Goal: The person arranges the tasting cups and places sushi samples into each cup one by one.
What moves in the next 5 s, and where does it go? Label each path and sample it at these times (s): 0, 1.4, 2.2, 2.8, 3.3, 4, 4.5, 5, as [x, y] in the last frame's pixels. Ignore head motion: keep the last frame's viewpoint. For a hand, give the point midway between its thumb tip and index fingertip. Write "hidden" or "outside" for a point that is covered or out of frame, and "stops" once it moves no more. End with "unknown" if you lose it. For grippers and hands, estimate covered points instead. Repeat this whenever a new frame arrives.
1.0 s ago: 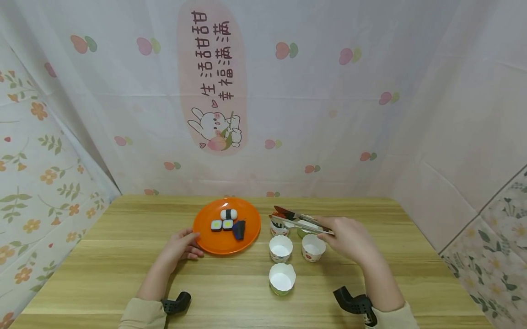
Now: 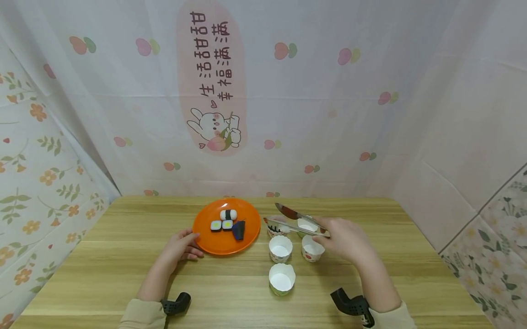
metal tongs: [297, 223] [273, 228] [263, 235] [259, 234] [255, 236] [257, 234] stops
right hand: [315, 231] [290, 236] [279, 244] [271, 247] [267, 250] [267, 245] stops

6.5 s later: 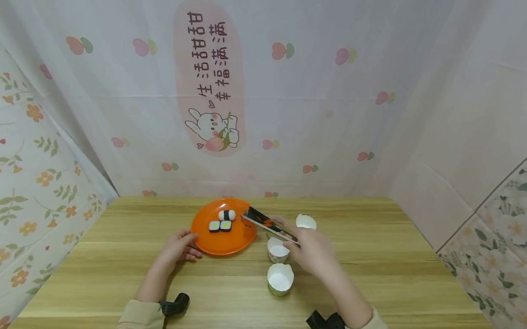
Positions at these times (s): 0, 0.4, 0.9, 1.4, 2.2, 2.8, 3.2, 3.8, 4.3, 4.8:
metal tongs: [273, 227] [285, 224] [298, 220] [310, 221] [323, 222] [328, 224] stops
dark seaweed cone sushi: [256, 216] [267, 211] [281, 208] [292, 209] [306, 212] [311, 215] stops
right hand: [284, 235] [298, 234] [315, 228] [325, 228] [339, 229] stops

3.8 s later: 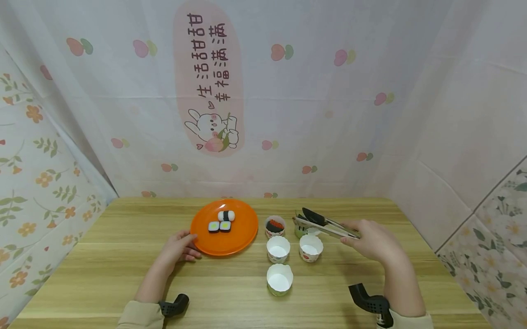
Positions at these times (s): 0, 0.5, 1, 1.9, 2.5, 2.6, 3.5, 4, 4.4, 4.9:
metal tongs: [327, 226] [327, 226] [325, 226] [323, 223] [323, 223] [323, 222] [316, 220] [312, 218] [305, 218] [295, 219]
right hand: [342, 233] [342, 232] [340, 233] [338, 231] [338, 231] [338, 230] [332, 228] [325, 226] [321, 225] [311, 225]

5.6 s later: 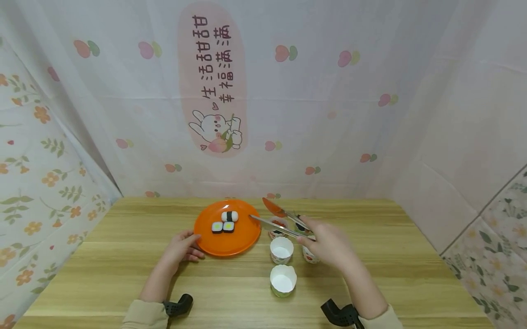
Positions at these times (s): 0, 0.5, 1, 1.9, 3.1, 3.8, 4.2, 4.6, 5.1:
metal tongs: [285, 222] [275, 222] [266, 220] [253, 215] stops
right hand: [300, 230] [292, 229] [282, 228] [267, 221] stops

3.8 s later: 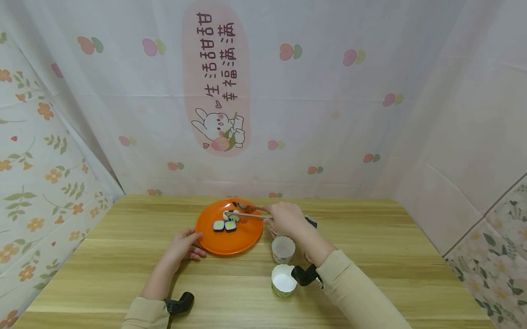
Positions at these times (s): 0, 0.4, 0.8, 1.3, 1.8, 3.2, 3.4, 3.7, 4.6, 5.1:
metal tongs: [253, 212] [254, 212] [253, 213] [254, 213] [259, 213] [270, 217] [272, 217] [278, 220] [297, 226] [306, 231]
white nigiri with seaweed band: [231, 216] [231, 216] [231, 216] [231, 217] [233, 216] [239, 214] [241, 214] [244, 215] [259, 218] [267, 224]
right hand: [264, 217] [265, 218] [266, 217] [267, 219] [271, 220] [286, 224] [289, 225] [295, 229] [316, 234] [326, 238]

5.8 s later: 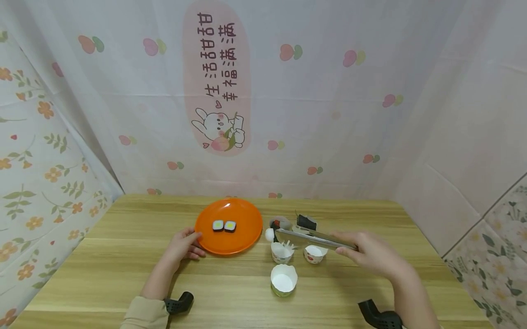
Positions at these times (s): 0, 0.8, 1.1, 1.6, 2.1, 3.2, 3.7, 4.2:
metal tongs: [315, 239] [319, 243] [319, 243] [319, 242] [316, 239] [297, 234] [286, 231] [275, 230]
white nigiri with seaweed band: [275, 235] [281, 244] [281, 245] [285, 251] stops
right hand: [335, 244] [338, 250] [338, 251] [338, 249] [335, 245] [314, 240] [302, 237] [291, 235]

